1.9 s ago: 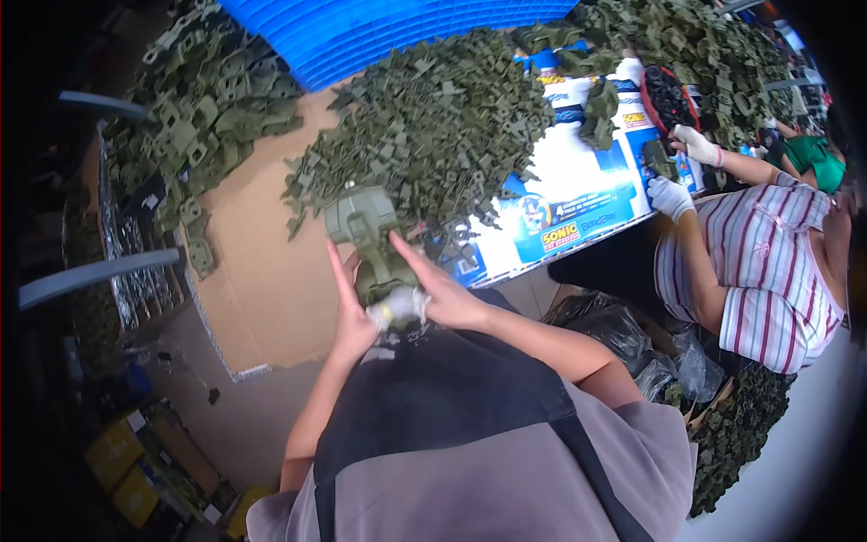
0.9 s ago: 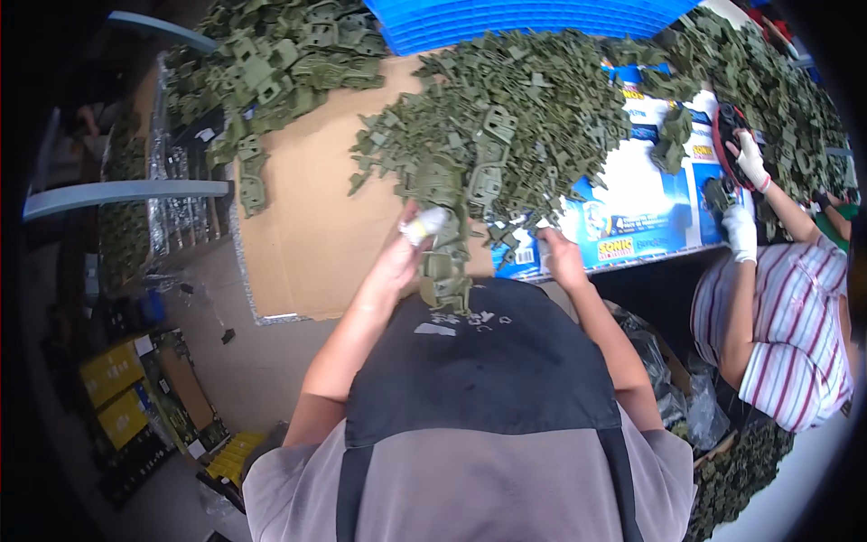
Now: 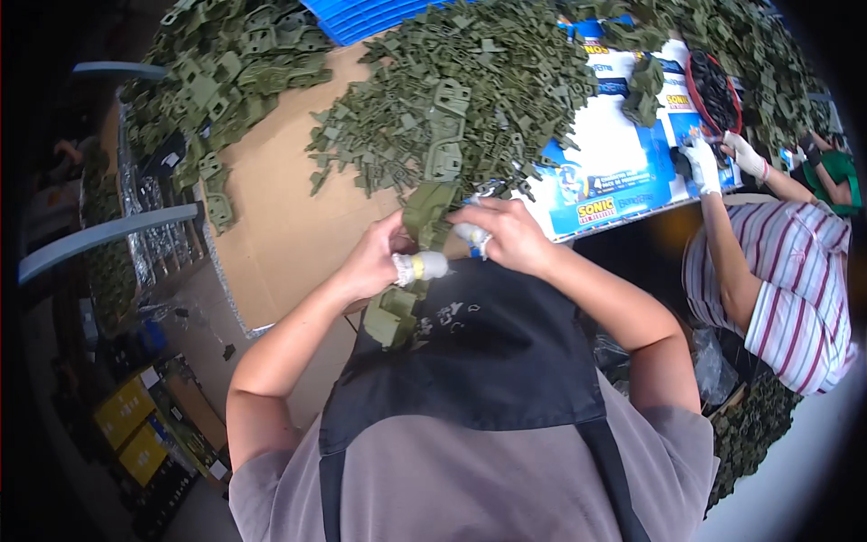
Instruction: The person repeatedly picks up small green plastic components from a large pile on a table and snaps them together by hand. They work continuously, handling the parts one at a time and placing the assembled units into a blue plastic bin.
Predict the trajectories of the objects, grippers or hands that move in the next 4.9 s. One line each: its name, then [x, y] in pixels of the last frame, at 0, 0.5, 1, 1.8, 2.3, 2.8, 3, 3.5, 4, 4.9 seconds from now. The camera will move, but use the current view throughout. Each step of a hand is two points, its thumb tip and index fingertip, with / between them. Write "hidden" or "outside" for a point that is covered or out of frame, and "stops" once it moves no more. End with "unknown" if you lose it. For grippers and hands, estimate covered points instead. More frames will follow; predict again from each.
green toy vehicle chassis: [410, 264] [376, 226] [403, 246] [420, 258] [341, 206] [386, 214] [371, 208] [369, 219] [431, 230] [436, 272]
green toy vehicle body shell: [446, 131] [446, 131] [446, 131] [446, 131] [457, 111] [375, 186] [376, 192] [373, 206] [430, 225] [439, 275]
small green plastic part: hidden [537, 177] [482, 271] [439, 284] hidden hidden hidden hidden hidden hidden
left hand: [433, 268]/[434, 215] [351, 198]/[375, 197] [384, 214]/[413, 213] [416, 231]/[426, 225] [329, 198]/[321, 181] [395, 196]/[364, 168] [385, 196]/[362, 184] [376, 206]/[351, 188] [429, 245]/[399, 170] [422, 276]/[465, 228]
right hand: [478, 230]/[453, 216] [542, 205]/[540, 185] [513, 282]/[497, 267] [482, 282]/[445, 287] [457, 174]/[456, 119] [447, 255]/[406, 196] [431, 246]/[451, 156] [418, 259]/[414, 183] [472, 243]/[460, 196] [505, 263]/[469, 242]

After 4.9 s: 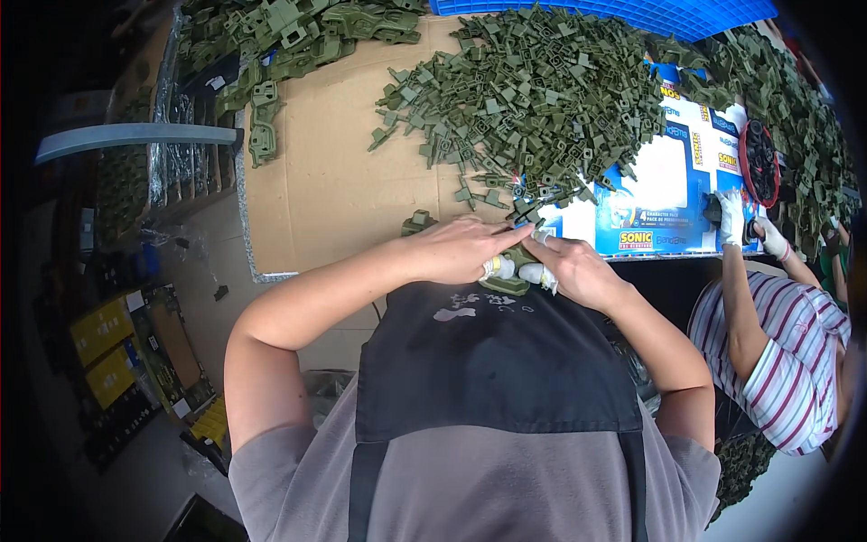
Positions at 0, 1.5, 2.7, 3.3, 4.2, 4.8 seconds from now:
green toy vehicle chassis: [490, 257] [496, 231] [518, 248] [529, 229] hidden hidden
green toy vehicle body shell: [496, 260] [496, 241] [527, 234] [530, 221] hidden hidden
green toy vehicle chassis: hidden hidden hidden hidden [391, 132] [391, 194]
green toy vehicle body shell: [263, 125] [263, 125] [263, 125] [263, 125] [388, 110] [551, 143]
left hand: [476, 257]/[530, 222] [452, 262]/[465, 192] [506, 248]/[521, 186] [490, 252]/[483, 183] [385, 181]/[390, 156] [374, 196]/[409, 187]
right hand: [557, 266]/[529, 236] [551, 255]/[544, 220] [544, 249]/[542, 169] [576, 259]/[585, 207] [518, 183]/[532, 114] [529, 183]/[550, 139]

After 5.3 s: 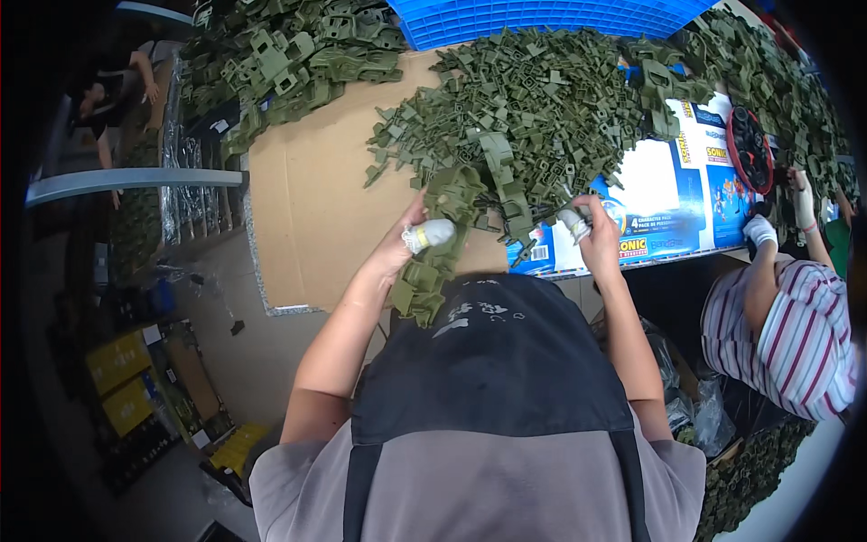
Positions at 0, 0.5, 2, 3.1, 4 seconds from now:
green toy vehicle chassis: [436, 247] [446, 269] [467, 255] [442, 213] [425, 216]
green toy vehicle body shell: [507, 183] [507, 183] [507, 183] [495, 173] [431, 204]
small green plastic part: [574, 207] [495, 230] hidden hidden hidden
left hand: [440, 222]/[438, 191] [468, 255]/[478, 228] [461, 218]/[479, 223] [450, 208]/[425, 183] [441, 211]/[417, 182]
right hand: [566, 217]/[572, 207] [528, 254]/[502, 230] [522, 298]/[495, 286] [505, 221]/[520, 183] [484, 254]/[475, 221]

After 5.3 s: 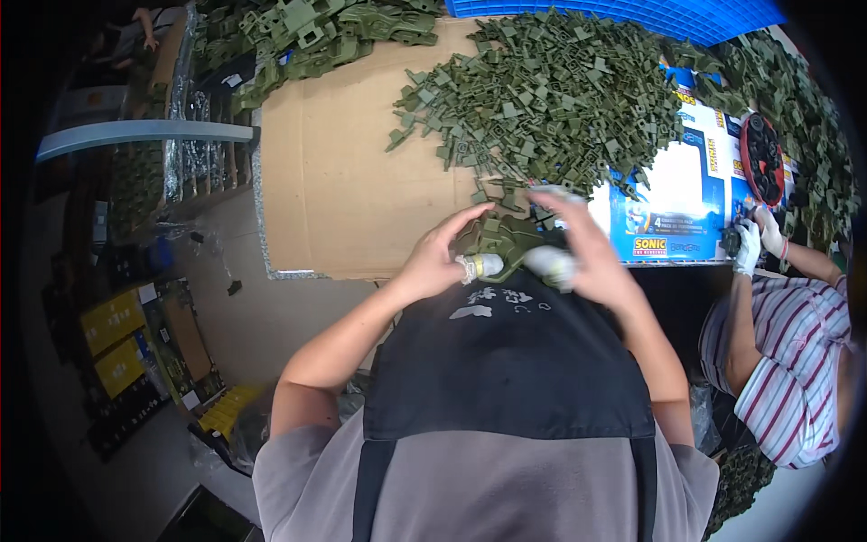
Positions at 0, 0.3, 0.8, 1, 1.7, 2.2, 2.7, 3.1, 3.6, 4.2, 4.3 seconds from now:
green toy vehicle chassis: [501, 247] [521, 258] [549, 235] [556, 249] [702, 172] hidden hidden hidden hidden hidden hidden
green toy vehicle body shell: [501, 247] [520, 251] [569, 227] [577, 244] [705, 164] hidden hidden hidden hidden hidden hidden
blue plastic bin: hidden hidden hidden hidden hidden [275, 197] [275, 197] [275, 197] [273, 174] [291, 176] [290, 176]
heap of green toy vehicle bodies: hidden hidden hidden hidden hidden [272, 191] [272, 191] [272, 191] [271, 173] [289, 178] [288, 178]
left hand: [480, 264]/[486, 209] [492, 270]/[502, 219] [537, 247]/[546, 175] [522, 272]/[541, 192] [524, 198]/[443, 113] [273, 338]/[259, 333] [247, 286]/[241, 276] [309, 270]/[316, 264] [296, 262]/[281, 247] [266, 208]/[267, 198] [256, 200]/[257, 190]
right hand: [534, 257]/[534, 203] [527, 263]/[501, 202] [569, 245]/[589, 166] [568, 269]/[585, 197] [708, 199]/[711, 185] [650, 115]/[662, 100] [274, 275]/[261, 272] [327, 228]/[331, 221] [344, 194]/[358, 184] [356, 198]/[370, 182] [356, 198]/[370, 185]

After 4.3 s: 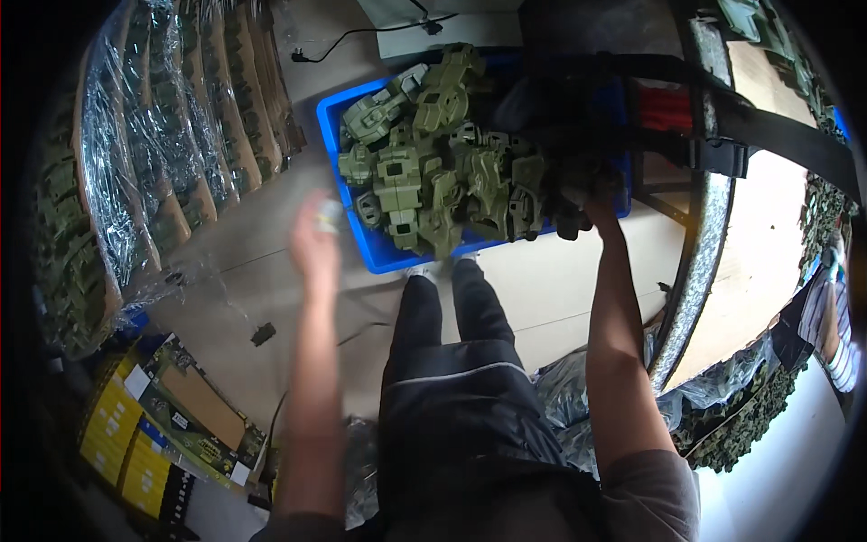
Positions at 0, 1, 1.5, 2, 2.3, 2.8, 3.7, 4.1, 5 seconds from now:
blue plastic bin: [474, 157] [474, 161] [455, 218] [457, 305] [464, 361] outside [687, 540] [661, 504] [493, 451]
heap of green toy vehicle bodies: [461, 160] [466, 165] [446, 216] [451, 304] [458, 358] [516, 540] [691, 510] [652, 474] [464, 422]
left hand: [392, 221]/[388, 195] [331, 185]/[320, 180] [317, 176]/[315, 172] [352, 222]/[351, 215] [376, 265]/[374, 257] [388, 467]/[383, 442] [341, 429]/[331, 441] [296, 492]/[300, 502] outside
right hand: [572, 193]/[581, 170] [571, 233]/[570, 227] [508, 313]/[509, 317] [472, 384]/[473, 388] [453, 430]/[455, 431] [498, 525]/[498, 521] [696, 465]/[692, 458] [731, 424]/[730, 398] [818, 416]/[836, 362]

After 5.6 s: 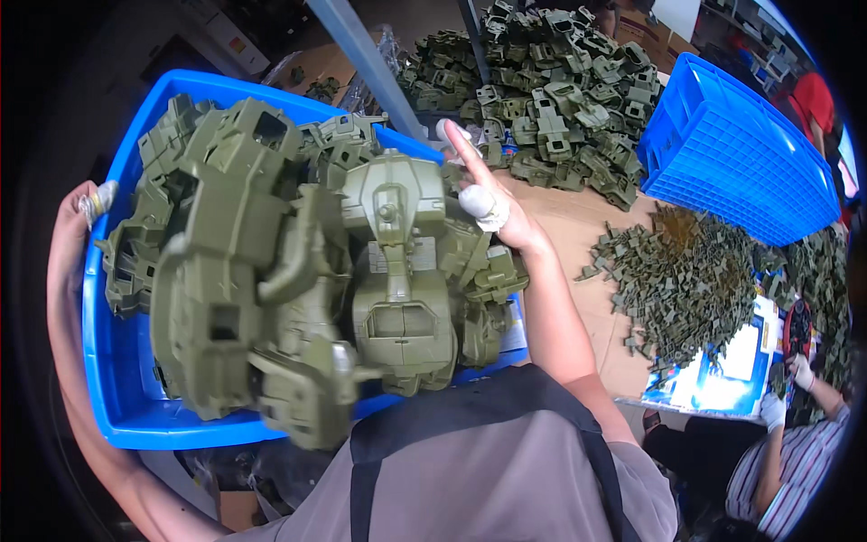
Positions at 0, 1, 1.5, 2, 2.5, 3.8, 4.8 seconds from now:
blue plastic bin: [298, 271] [312, 251] [281, 276] [279, 272] [277, 239] [553, 362] [299, 168]
heap of green toy vehicle bodies: [305, 257] [501, 253] [524, 241] [518, 249] [515, 257] [568, 285] [568, 285]
green toy vehicle body: hidden hidden hidden hidden [701, 404] [701, 404] [481, 445]
left hand: [106, 198]/[93, 215] [282, 160]/[278, 172] [322, 222]/[324, 229] [331, 319]/[335, 315] [312, 348]/[315, 335] [561, 394]/[594, 385] [379, 298]/[390, 299]
right hand: [460, 199]/[450, 130] [613, 186]/[606, 168] [675, 230]/[670, 225] [549, 375]/[555, 327] [476, 378]/[460, 351] [450, 475]/[457, 469] [476, 437]/[472, 439]

